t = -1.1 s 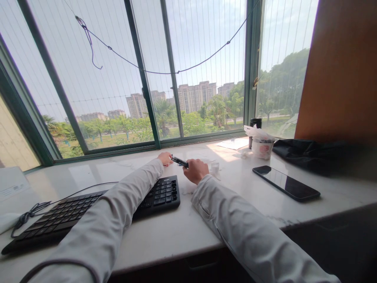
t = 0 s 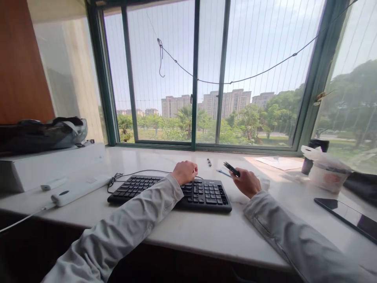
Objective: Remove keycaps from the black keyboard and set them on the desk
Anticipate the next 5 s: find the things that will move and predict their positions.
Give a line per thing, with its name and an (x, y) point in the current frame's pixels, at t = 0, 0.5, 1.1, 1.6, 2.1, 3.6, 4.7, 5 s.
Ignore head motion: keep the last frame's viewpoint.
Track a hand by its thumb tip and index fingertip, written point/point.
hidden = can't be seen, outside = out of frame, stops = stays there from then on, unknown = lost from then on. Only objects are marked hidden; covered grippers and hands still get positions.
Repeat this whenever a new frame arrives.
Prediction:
black handheld tool: (232, 170) (229, 165) (226, 160) (225, 162) (224, 161) stops
left hand: (197, 172)/(196, 172) (199, 175)/(199, 175) (208, 180)/(209, 180) (214, 183)/(214, 183) (211, 179)/(210, 180) (209, 180)/(208, 182) stops

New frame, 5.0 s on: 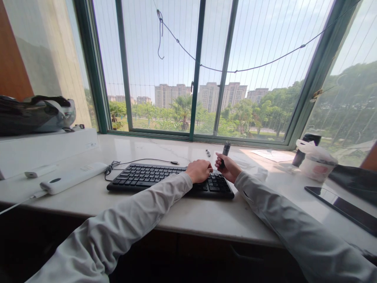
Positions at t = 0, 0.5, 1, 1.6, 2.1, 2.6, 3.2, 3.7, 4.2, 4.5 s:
black handheld tool: (226, 152) (224, 152) (224, 151) (224, 152) (226, 153) (226, 149) (221, 152) (225, 152) (221, 158) (221, 162)
small black keycap: hidden hidden hidden hidden hidden (210, 157) (209, 159) (201, 158) (200, 148) (201, 148)
left hand: (212, 170)/(211, 172) (211, 170)/(209, 172) (212, 174)/(211, 174) (218, 175)/(214, 172) (217, 174)/(214, 173) (212, 157)/(211, 156) (211, 161)/(211, 157) (203, 161)/(202, 158) (200, 151)/(199, 150) (202, 150)/(201, 148)
right hand: (215, 153)/(220, 159) (213, 152)/(219, 159) (214, 152)/(219, 161) (214, 157)/(221, 163) (214, 158)/(221, 164) (215, 153)/(216, 158) (211, 158)/(211, 162) (224, 154)/(224, 157) (226, 163)/(227, 163) (228, 166)/(227, 166)

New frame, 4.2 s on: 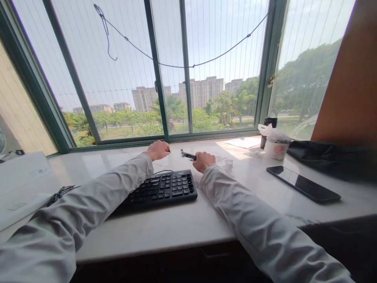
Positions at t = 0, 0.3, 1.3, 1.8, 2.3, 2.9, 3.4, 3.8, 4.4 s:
black handheld tool: (190, 156) (191, 161) (187, 163) (187, 160) (198, 144) (189, 149) (189, 150) (190, 151) (186, 153)
small black keycap: (168, 150) (171, 150) (179, 150) stops
left hand: (169, 154)/(169, 152) (174, 151)/(174, 149) (180, 152)/(179, 150) (179, 149)/(179, 146) (178, 169)/(178, 170) (177, 173)/(178, 174) (178, 173)/(179, 174) (178, 174)/(178, 177) (177, 175)/(177, 180)
right hand: (195, 160)/(197, 160) (197, 164)/(197, 163) (194, 165)/(194, 165) (194, 162)/(194, 163) (189, 143)/(190, 152) (179, 150)/(184, 158) (179, 151)/(182, 158) (181, 155)/(183, 161) (175, 155)/(181, 162)

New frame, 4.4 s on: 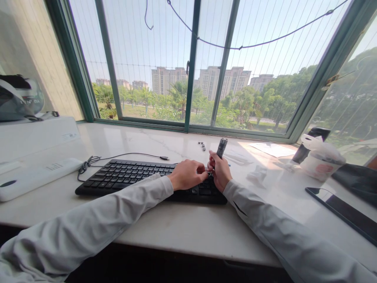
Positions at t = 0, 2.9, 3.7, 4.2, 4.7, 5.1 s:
black handheld tool: (221, 150) hidden (219, 144) (214, 149) (212, 154) (222, 151)
small black keycap: hidden hidden (203, 155) (202, 157) (191, 151) (194, 139)
left hand: (207, 173)/(204, 177) (212, 176)/(207, 175) (206, 157)/(206, 154) (204, 159)/(203, 154) (192, 154)/(192, 150) (194, 142)/(193, 139)

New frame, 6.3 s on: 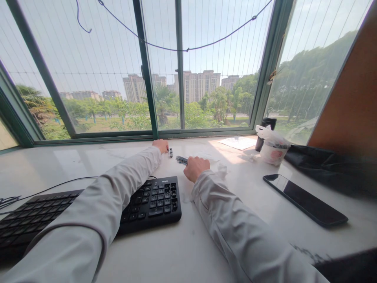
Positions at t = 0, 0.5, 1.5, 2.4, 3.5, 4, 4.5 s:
black handheld tool: (183, 161) (183, 161) (183, 161) (183, 161) (183, 150) (179, 157) (178, 157)
left hand: (167, 153)/(168, 150) (170, 146)/(171, 146) (168, 148)/(168, 147) (166, 147)/(167, 146) (161, 187)/(157, 191) (163, 191)/(165, 192) (161, 186)/(162, 188)
right hand: (188, 168)/(190, 165) (190, 167)/(190, 165) (189, 168)/(189, 166) (189, 168)/(189, 166) (171, 154)/(180, 163) (166, 164)/(174, 172) (165, 157)/(172, 168)

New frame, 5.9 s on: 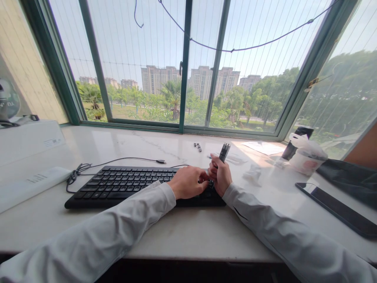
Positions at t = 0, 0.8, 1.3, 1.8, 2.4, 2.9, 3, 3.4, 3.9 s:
black handheld tool: (224, 154) (216, 163) (229, 166) (216, 151) (211, 155) (213, 157) (212, 158) (216, 158) (218, 158)
small black keycap: hidden hidden hidden (201, 158) (197, 160) (185, 153) (185, 153) (193, 144) (195, 144)
left hand: (207, 182)/(206, 184) (207, 180)/(204, 181) (211, 176)/(207, 182) (202, 158)/(204, 158) (199, 162)/(200, 160) (186, 155)/(184, 154) (187, 154)/(185, 152) (196, 147)/(194, 146) (195, 148)/(193, 146)
right hand: (211, 154)/(218, 166) (203, 167)/(210, 179) (208, 163)/(217, 177) (205, 155)/(206, 158) (201, 160)/(200, 163) (217, 162)/(217, 163) (219, 162)/(218, 162) (223, 164)/(222, 163) (224, 164)/(223, 162)

